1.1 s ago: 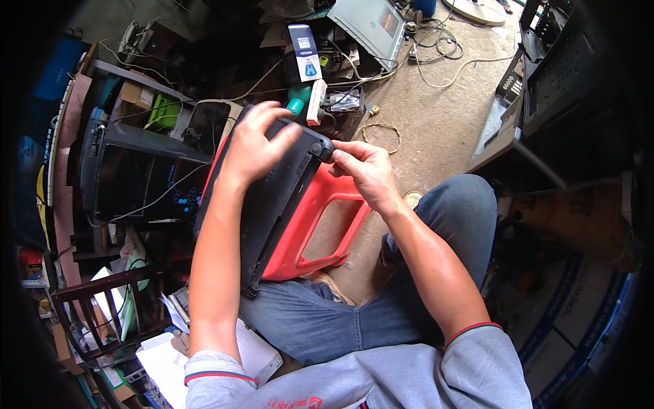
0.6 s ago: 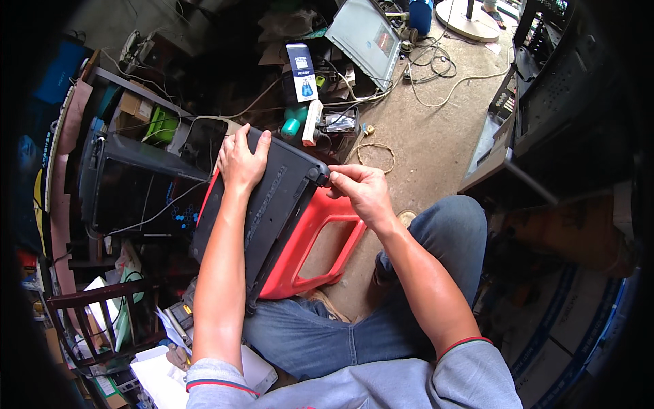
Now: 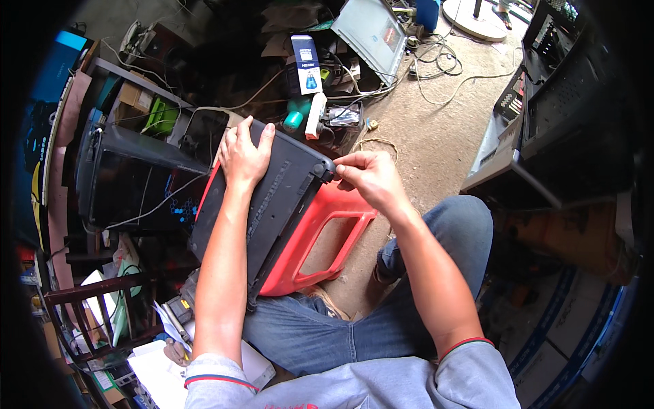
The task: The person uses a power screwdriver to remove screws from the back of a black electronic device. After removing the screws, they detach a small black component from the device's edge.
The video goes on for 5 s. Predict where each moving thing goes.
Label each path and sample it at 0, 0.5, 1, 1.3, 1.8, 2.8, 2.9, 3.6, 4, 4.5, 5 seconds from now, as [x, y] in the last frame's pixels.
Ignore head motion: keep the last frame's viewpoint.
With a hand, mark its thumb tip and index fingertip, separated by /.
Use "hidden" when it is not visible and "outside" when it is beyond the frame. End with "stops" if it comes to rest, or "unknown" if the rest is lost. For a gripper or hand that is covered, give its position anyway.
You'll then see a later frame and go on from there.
left hand: [270, 127]/[246, 118] [270, 127]/[246, 119] [268, 130]/[244, 121] [266, 130]/[244, 121] [266, 131]/[244, 122] [270, 132]/[250, 123] [271, 133]/[251, 123] [271, 133]/[251, 123] [273, 130]/[252, 122] [271, 125]/[252, 116] [319, 182]/[324, 155]

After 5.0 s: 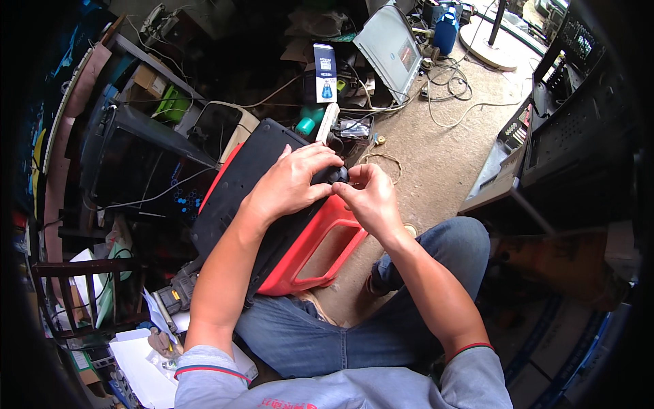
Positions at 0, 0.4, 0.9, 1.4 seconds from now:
small black plastic corner cover: [340, 175] [339, 175] [346, 167] [361, 171]
left hand: [330, 190]/[337, 164] [330, 187]/[340, 164] [331, 165]/[337, 141] [221, 222]/[214, 188]
right hand: [338, 183]/[352, 173] [336, 182]/[346, 176] [355, 158]/[355, 154] [362, 168]/[365, 168]

